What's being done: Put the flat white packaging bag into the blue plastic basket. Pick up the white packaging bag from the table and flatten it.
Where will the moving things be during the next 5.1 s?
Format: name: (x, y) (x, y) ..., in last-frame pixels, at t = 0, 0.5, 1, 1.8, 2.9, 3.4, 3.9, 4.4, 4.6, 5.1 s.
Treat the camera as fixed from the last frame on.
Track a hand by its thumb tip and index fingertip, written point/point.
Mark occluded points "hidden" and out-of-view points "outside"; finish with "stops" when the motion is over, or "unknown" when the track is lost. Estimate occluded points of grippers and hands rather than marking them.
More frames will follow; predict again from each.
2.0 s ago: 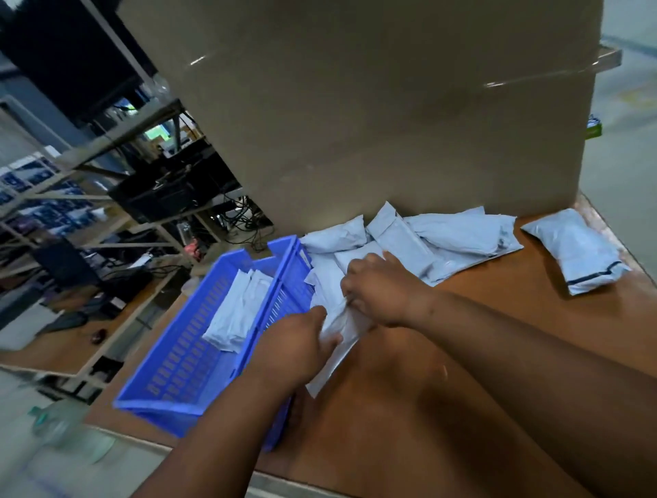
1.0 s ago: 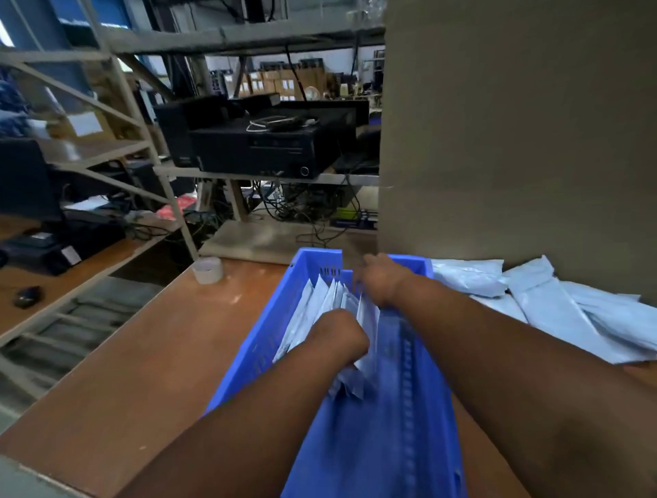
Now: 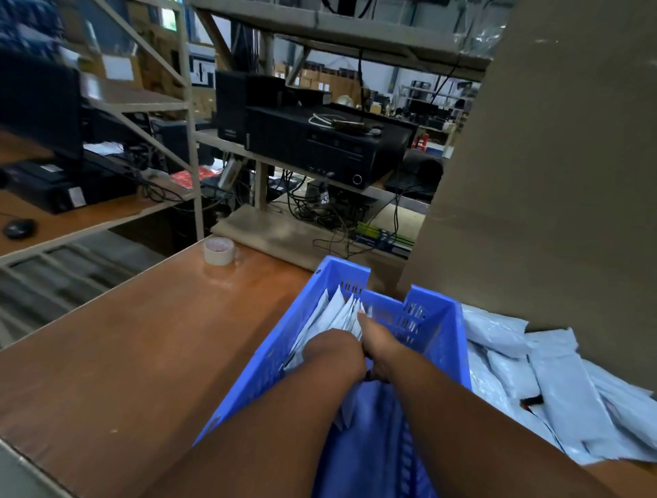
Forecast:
flat white packaging bag: (356, 320) (369, 321) (374, 364) stops
plain white packaging bag: (488, 382) (488, 382) (496, 423) (462, 402) outside outside outside outside outside outside
left hand: (358, 364)/(342, 350) (376, 343)/(362, 332) (535, 379)/(505, 373) (592, 490)/(571, 488) outside outside outside outside outside outside
right hand: (352, 304)/(347, 326) (377, 301)/(361, 324) (541, 360)/(544, 382) (528, 472)/(522, 461) outside outside outside outside outside outside

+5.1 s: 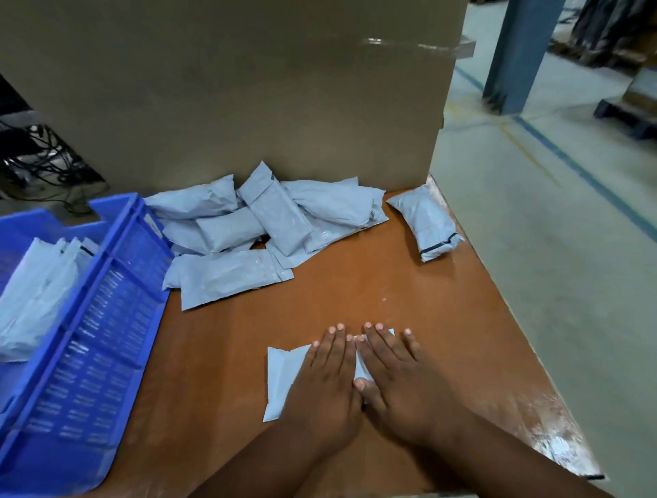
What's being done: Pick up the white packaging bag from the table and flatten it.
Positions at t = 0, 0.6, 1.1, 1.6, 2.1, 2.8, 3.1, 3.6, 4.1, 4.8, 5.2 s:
left hand: (358, 380)/(352, 336) (322, 385)/(314, 347) (321, 384)/(312, 343) (293, 401)/(287, 357) (292, 399)/(287, 356) (331, 381)/(325, 343) (307, 390)/(295, 345) (321, 423)/(321, 380) (301, 427)/(287, 376) (325, 405)/(322, 358) (288, 414)/(282, 367)
right hand: (362, 376)/(363, 338) (332, 380)/(333, 341) (331, 380)/(336, 348) (297, 393)/(296, 354) (292, 394)/(293, 352) (340, 380)/(338, 343) (354, 380)/(356, 328) (333, 418)/(321, 374) (353, 405)/(355, 352) (351, 407)/(349, 357) (376, 393)/(381, 344)

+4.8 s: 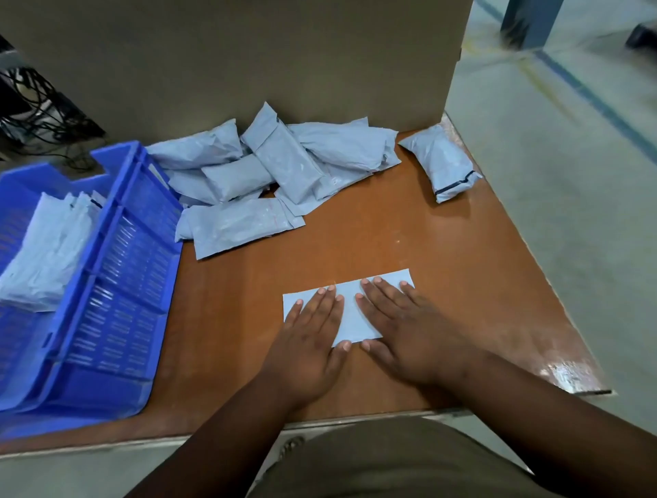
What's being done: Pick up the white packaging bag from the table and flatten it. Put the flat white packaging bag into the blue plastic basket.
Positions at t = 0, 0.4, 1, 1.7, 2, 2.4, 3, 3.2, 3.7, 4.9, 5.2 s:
plain white packaging bag: (351, 311) (347, 316) (345, 325) (263, 247) (147, 217) (22, 232) (102, 238) (105, 246) (60, 238) (81, 243) (81, 243)
white packaging bag with thin black mark: (282, 153) (282, 153) (282, 153) (282, 153) (282, 153) (282, 153) (282, 153) (282, 153) (282, 153) (287, 150) (299, 231)
left hand: (342, 340)/(337, 299) (308, 349)/(299, 308) (325, 328)/(313, 304) (233, 264)/(193, 262) (92, 223)/(50, 257) outside (55, 266)/(57, 260) (59, 275)/(64, 264) (47, 236)/(32, 245) (281, 196)/(271, 194) (284, 254)/(282, 229)
right hand: (368, 340)/(363, 297) (392, 326)/(395, 283) (356, 314)/(356, 293) (294, 186)/(285, 188) (165, 135)/(155, 136) (19, 147)/outside (97, 200)/(103, 199) (88, 208)/(95, 204) (62, 184)/(64, 174) (299, 178)/(306, 174) (323, 241)/(320, 234)

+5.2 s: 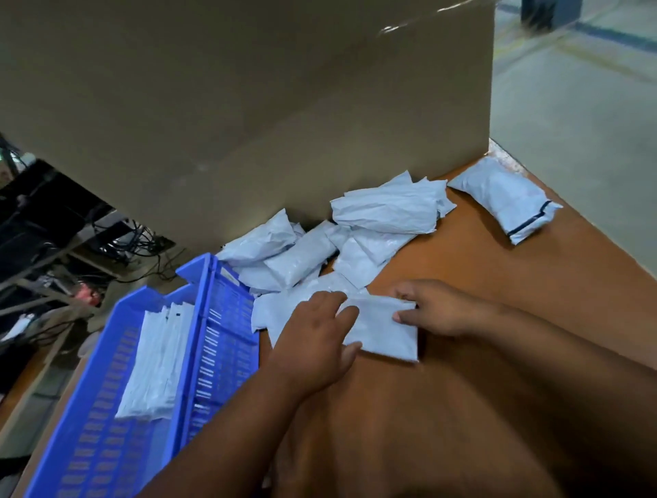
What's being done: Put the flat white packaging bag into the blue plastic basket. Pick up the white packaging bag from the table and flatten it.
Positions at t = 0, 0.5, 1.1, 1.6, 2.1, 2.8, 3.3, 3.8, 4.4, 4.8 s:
white packaging bag with thin black mark: (370, 324) (411, 413) (396, 415) (404, 413) (379, 416) (377, 412) (374, 411) (389, 414) (402, 413) (402, 412)
left hand: (358, 344)/(350, 315) (418, 443)/(396, 382) (420, 409)/(412, 361) (412, 413)/(397, 366) (381, 428)/(367, 380) (367, 460)/(349, 404) (372, 478)/(354, 418) (410, 429)/(397, 376) (433, 439)/(402, 376) (424, 459)/(378, 397)
right hand: (395, 317)/(390, 310) (442, 390)/(428, 367) (427, 390)/(424, 351) (419, 385)/(419, 344) (391, 420)/(384, 377) (370, 449)/(358, 395) (375, 465)/(364, 411) (413, 415)/(401, 363) (422, 422)/(406, 365) (436, 442)/(421, 378)

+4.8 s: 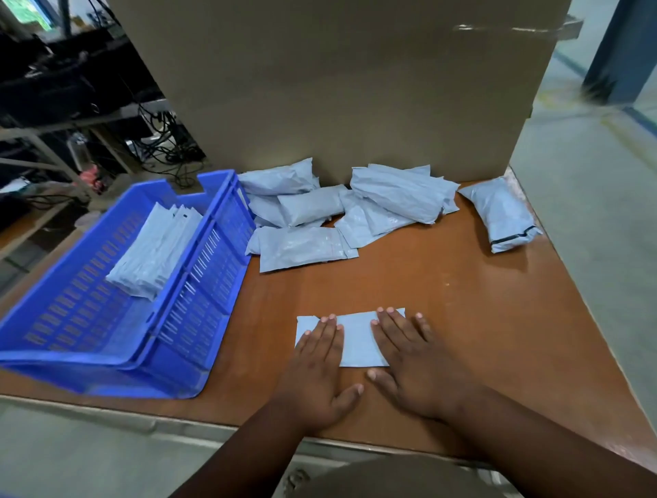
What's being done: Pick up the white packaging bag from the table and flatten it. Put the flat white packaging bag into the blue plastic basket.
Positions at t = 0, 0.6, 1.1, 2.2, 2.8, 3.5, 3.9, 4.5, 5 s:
white packaging bag with thin black mark: (355, 340) (349, 336) (344, 340) (347, 348) (331, 323) (180, 198) (177, 236) (193, 249) (187, 247)
left hand: (358, 381)/(338, 327) (354, 359)/(345, 309) (335, 365)/(312, 317) (343, 370)/(329, 318) (317, 330)/(298, 317) (155, 199)/(140, 202) (157, 246)/(139, 248) (168, 253)/(167, 249) (172, 243)/(164, 239)
right hand: (373, 370)/(378, 325) (348, 343)/(345, 303) (359, 357)/(363, 308) (365, 360)/(355, 317) (353, 289)/(347, 280) (193, 154)/(184, 151) (182, 200)/(176, 200) (197, 220)/(188, 224) (180, 216)/(173, 209)

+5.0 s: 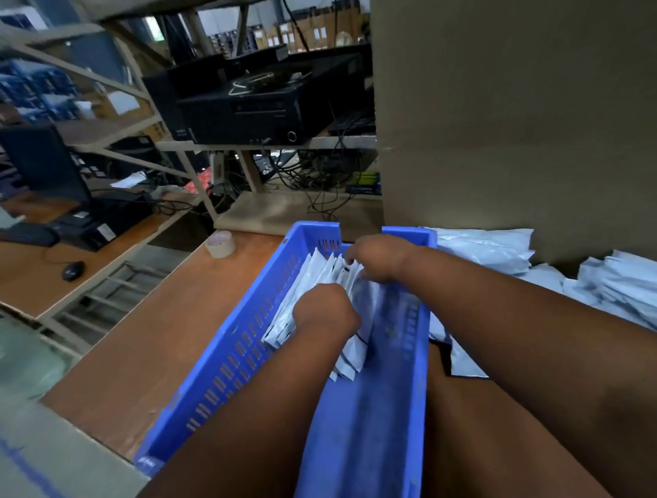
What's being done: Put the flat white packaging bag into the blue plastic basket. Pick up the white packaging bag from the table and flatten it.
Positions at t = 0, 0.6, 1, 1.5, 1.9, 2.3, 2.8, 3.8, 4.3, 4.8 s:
white packaging bag with thin black mark: (361, 318) (375, 323) stops
bunch of wrinkled white packaging bags: (624, 281) (624, 281) (624, 281) (624, 281) outside outside outside outside outside outside
left hand: (351, 314)/(338, 303) (534, 348)/(515, 318) outside outside outside outside outside (639, 422)/(640, 358) outside outside
right hand: (359, 277)/(348, 265) (541, 332)/(526, 307) outside outside outside outside outside (652, 382)/(626, 346) outside outside

